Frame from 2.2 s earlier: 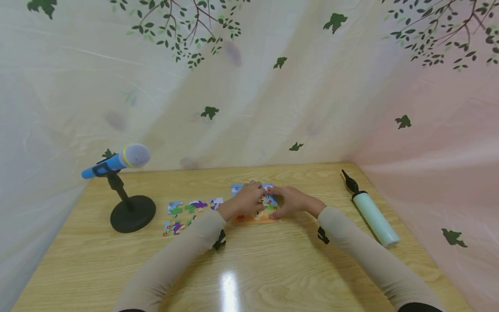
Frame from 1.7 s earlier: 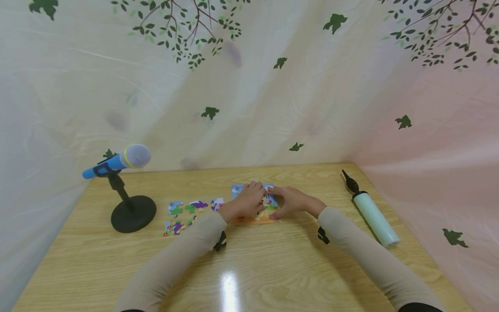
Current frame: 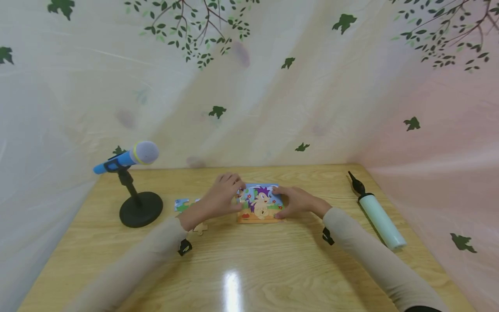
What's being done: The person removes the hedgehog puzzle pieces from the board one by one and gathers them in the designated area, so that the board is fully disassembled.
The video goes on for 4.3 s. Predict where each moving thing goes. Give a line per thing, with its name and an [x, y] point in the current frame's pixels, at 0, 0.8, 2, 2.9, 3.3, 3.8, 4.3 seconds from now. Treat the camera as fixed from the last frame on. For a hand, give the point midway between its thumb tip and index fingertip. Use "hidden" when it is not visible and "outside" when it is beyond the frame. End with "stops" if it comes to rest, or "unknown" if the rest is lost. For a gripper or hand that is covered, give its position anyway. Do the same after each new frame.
blue and peach side puzzle piece: [243, 197] [226, 216] [224, 222] [224, 223] [224, 223] [226, 222] hidden
left hand: [245, 197] [222, 219] [220, 225] [221, 225] [221, 225] [232, 217] [252, 210]

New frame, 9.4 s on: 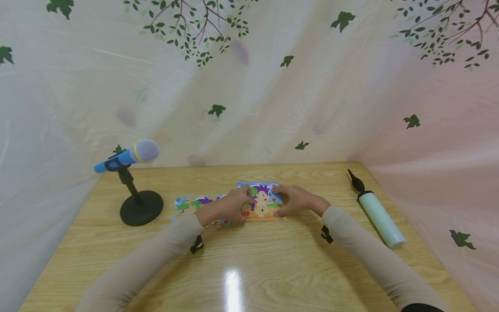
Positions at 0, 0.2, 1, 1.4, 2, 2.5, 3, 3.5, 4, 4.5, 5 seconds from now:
orange corner puzzle piece with red apple: [246, 212] [247, 212] [239, 212] [223, 216] [189, 230] [175, 240] [175, 245] [173, 247] stops
left hand: [253, 212] [252, 212] [243, 211] [225, 215] [194, 229] [179, 241] [179, 246] stops

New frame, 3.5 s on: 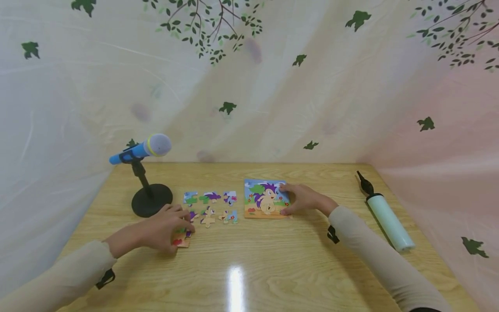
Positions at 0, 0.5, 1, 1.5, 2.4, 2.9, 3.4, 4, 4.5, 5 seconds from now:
left hand: [187, 241] [187, 242] [187, 242] [186, 242] [219, 226] [255, 213] [267, 210] stops

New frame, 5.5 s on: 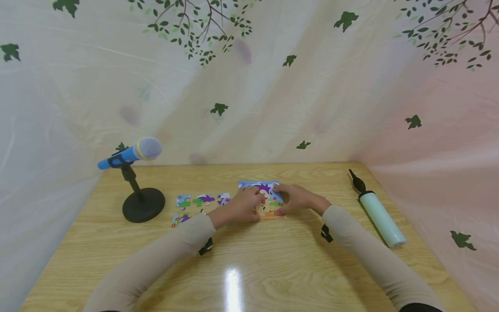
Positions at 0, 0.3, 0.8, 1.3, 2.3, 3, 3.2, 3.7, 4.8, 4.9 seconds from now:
peach hedgehog belly puzzle piece: [263, 210] [263, 210] [261, 209] [262, 209] [245, 207] [215, 217] [207, 223] [202, 228] [198, 240] [199, 240]
left hand: [263, 211] [264, 210] [264, 209] [264, 209] [245, 207] [211, 217] [206, 221] [201, 227] [199, 239] [199, 240]

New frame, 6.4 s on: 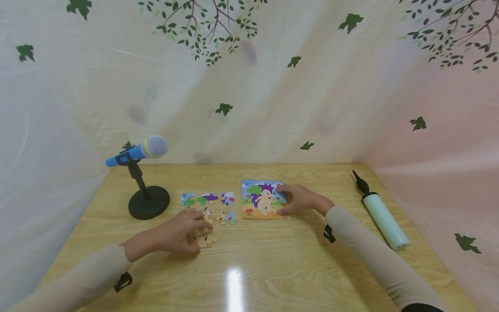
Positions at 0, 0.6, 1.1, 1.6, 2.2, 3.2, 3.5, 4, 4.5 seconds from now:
left hand: [207, 238] [231, 223] [266, 210] [281, 207] [283, 209] [283, 209] [282, 209] [281, 210] [278, 207]

